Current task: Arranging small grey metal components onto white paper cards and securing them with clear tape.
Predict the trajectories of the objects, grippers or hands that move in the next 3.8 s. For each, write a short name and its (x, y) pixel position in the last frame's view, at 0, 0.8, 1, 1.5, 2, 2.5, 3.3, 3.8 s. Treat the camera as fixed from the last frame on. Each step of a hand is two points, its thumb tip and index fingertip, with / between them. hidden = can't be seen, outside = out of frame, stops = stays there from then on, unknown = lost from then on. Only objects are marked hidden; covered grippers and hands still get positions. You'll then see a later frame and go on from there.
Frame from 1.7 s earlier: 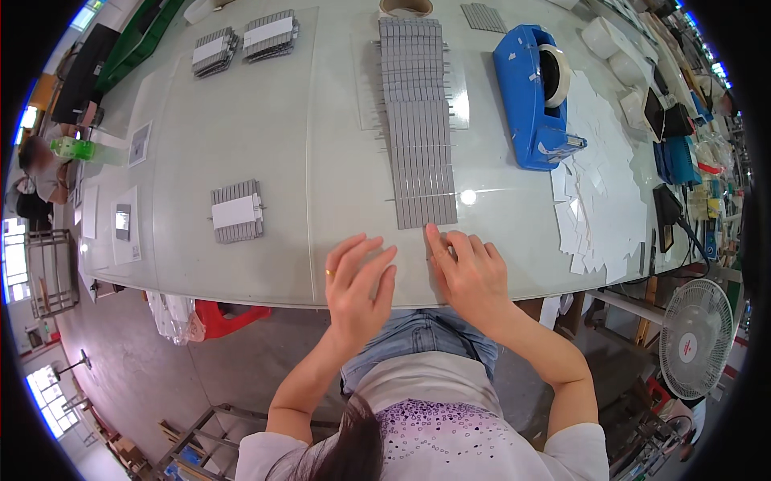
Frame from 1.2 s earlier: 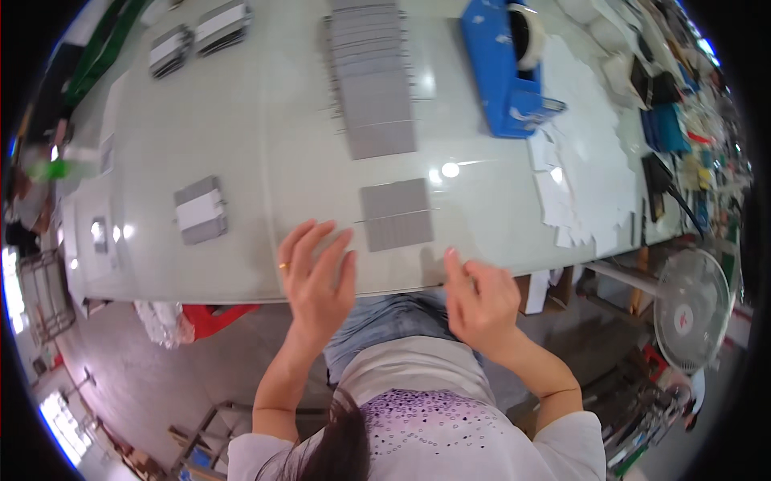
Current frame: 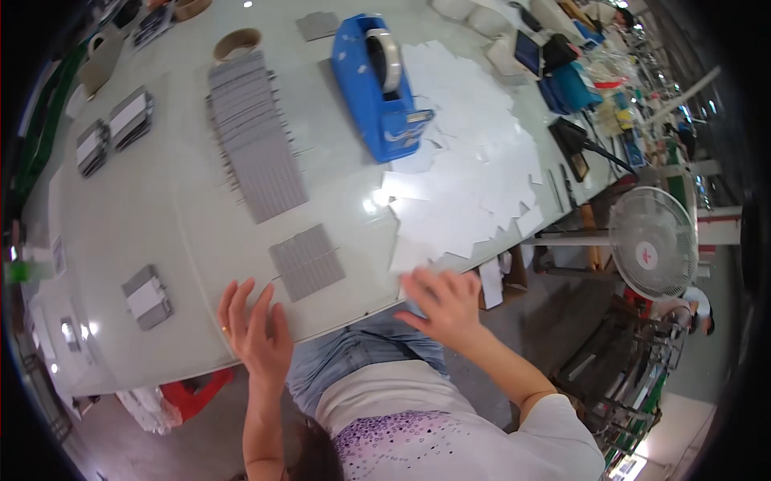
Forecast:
piece of clear tape: hidden hidden hidden hidden hidden (425, 146) (387, 253) (336, 313)
left hand: (273, 308)/(271, 290) (299, 304)/(290, 281) (302, 305)/(292, 282) (303, 303)/(293, 278) (379, 240)/(383, 219) (404, 135)/(411, 135) (369, 260)/(357, 256) (315, 329)/(301, 332)
right hand: (414, 300)/(415, 274) (347, 245)/(345, 238) (339, 249)/(337, 243) (347, 239)/(345, 231) (424, 114)/(426, 110) (438, 162)/(441, 159) (407, 254)/(404, 251) (355, 299)/(364, 294)

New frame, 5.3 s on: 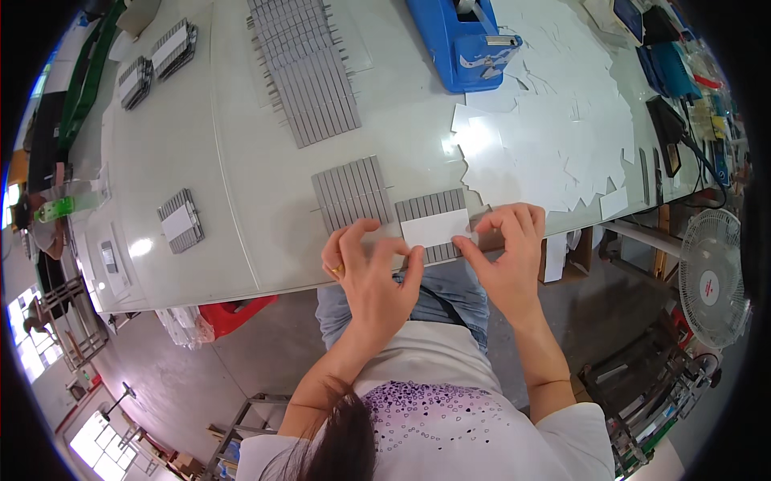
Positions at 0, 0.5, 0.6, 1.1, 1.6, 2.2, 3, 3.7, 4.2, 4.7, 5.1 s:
grey metal strip panel: (434, 226) (434, 231) (435, 230) (446, 233) (440, 277) (192, 211) (176, 224) stops
white paper card: (435, 228) (436, 232) (435, 232) (447, 236) (447, 282) (182, 211) (174, 226) stops
white paper card: hidden hidden hidden hidden hidden (479, 217) (355, 202) (350, 202) stops
left hand: (415, 254)/(404, 255) (409, 254)/(384, 242) (408, 254)/(383, 240) (415, 257)/(386, 233) (415, 283)/(431, 265) (184, 236)/(172, 206) (350, 248)/(334, 211) (358, 251)/(338, 213) (361, 225)/(356, 193) (481, 64)/(488, 68) (498, 66)/(496, 68)
right hand: (464, 241)/(485, 234) (462, 243)/(485, 225) (442, 246)/(470, 223) (500, 233)/(522, 218) (510, 216)/(517, 201) (499, 247)/(499, 227) (407, 177)/(410, 178) (404, 176)/(407, 172) (518, 38)/(521, 29) (521, 110)/(522, 108) (517, 119)/(522, 117)

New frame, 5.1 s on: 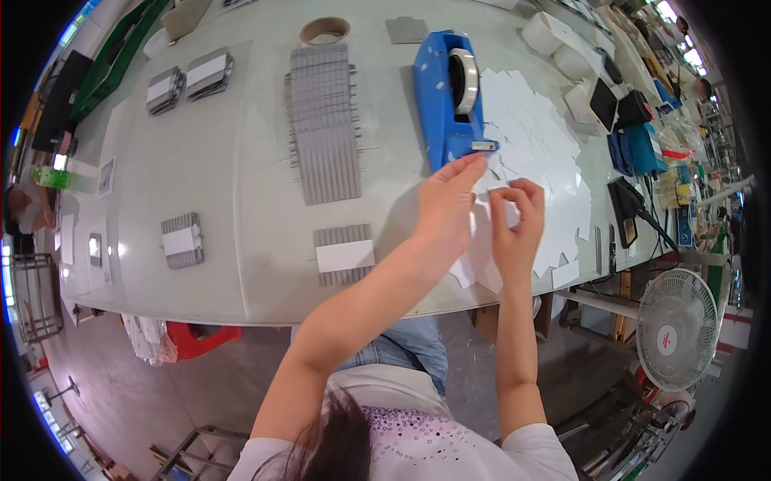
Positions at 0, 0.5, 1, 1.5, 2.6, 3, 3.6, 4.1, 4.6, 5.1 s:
piece of clear tape: (488, 176) (447, 255) (371, 294) (372, 291) (381, 288) (378, 291) (374, 291) (362, 294) stops
left hand: (484, 161)/(482, 161) (432, 245)/(419, 229) (360, 309)/(355, 307) (369, 306)/(366, 307) (370, 307)/(370, 308) (373, 310)/(370, 312) (371, 309)/(368, 309) (361, 313)/(355, 315) stops
right hand: (492, 206)/(496, 204) (464, 266)/(464, 264) (385, 296)/(388, 291) (379, 298)/(379, 295) (391, 296)/(391, 293) (386, 298)/(386, 297) (380, 297)/(382, 295) (372, 302)/(372, 299) stops

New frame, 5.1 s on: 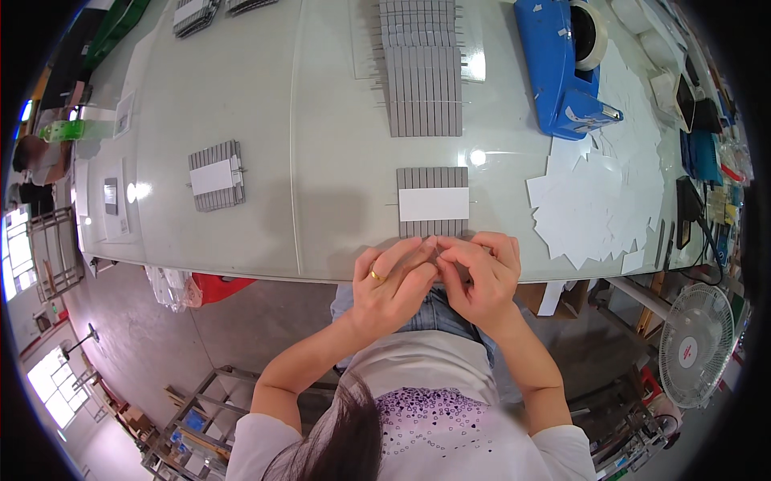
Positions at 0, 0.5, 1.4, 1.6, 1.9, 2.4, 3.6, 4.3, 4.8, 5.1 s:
grey metal strip panel: (434, 202) (434, 202) (434, 202) (434, 202) (434, 202) (434, 202) (434, 202) (235, 189) (216, 173) (216, 173)
white paper card: (434, 204) (434, 204) (434, 204) (434, 204) (434, 204) (434, 204) (434, 204) (234, 185) (212, 174) (212, 174)
piece of clear tape: (435, 247) (428, 246) (430, 252) (438, 228) (436, 220) (430, 221) hidden hidden hidden hidden
left hand: (429, 269)/(429, 270) (422, 266)/(422, 268) (416, 271)/(408, 269) (413, 237)/(400, 239) (411, 225)/(401, 231) (397, 224)/(376, 214) (410, 238)/(387, 195) (239, 210)/(244, 187) (242, 228)/(236, 195) (396, 264)/(403, 238)
right hand: (443, 258)/(447, 256) (438, 256)/(443, 255) (449, 254)/(456, 253) (464, 231)/(475, 229) (462, 222)/(474, 224) (462, 221)/(478, 217) (465, 261)/(466, 223) (511, 245)/(511, 210) (467, 220)/(469, 183) (444, 178)/(437, 139)

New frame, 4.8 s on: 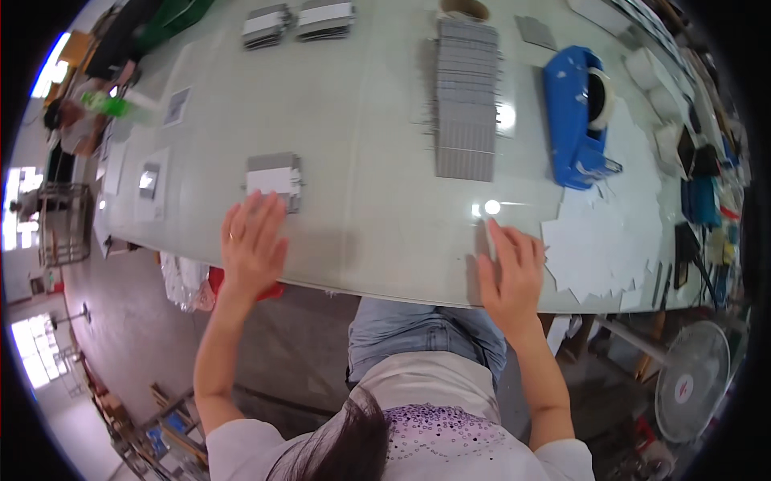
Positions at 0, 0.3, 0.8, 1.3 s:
grey metal strip panel: (465, 154) (470, 154) (468, 152) (468, 209)
left hand: (287, 236)/(290, 205) (426, 288)/(436, 265) (425, 277)/(432, 254) (418, 277)/(424, 254)
right hand: (491, 256)/(496, 224) (475, 219)/(474, 184) (466, 219)/(470, 182) (455, 277)/(467, 240)

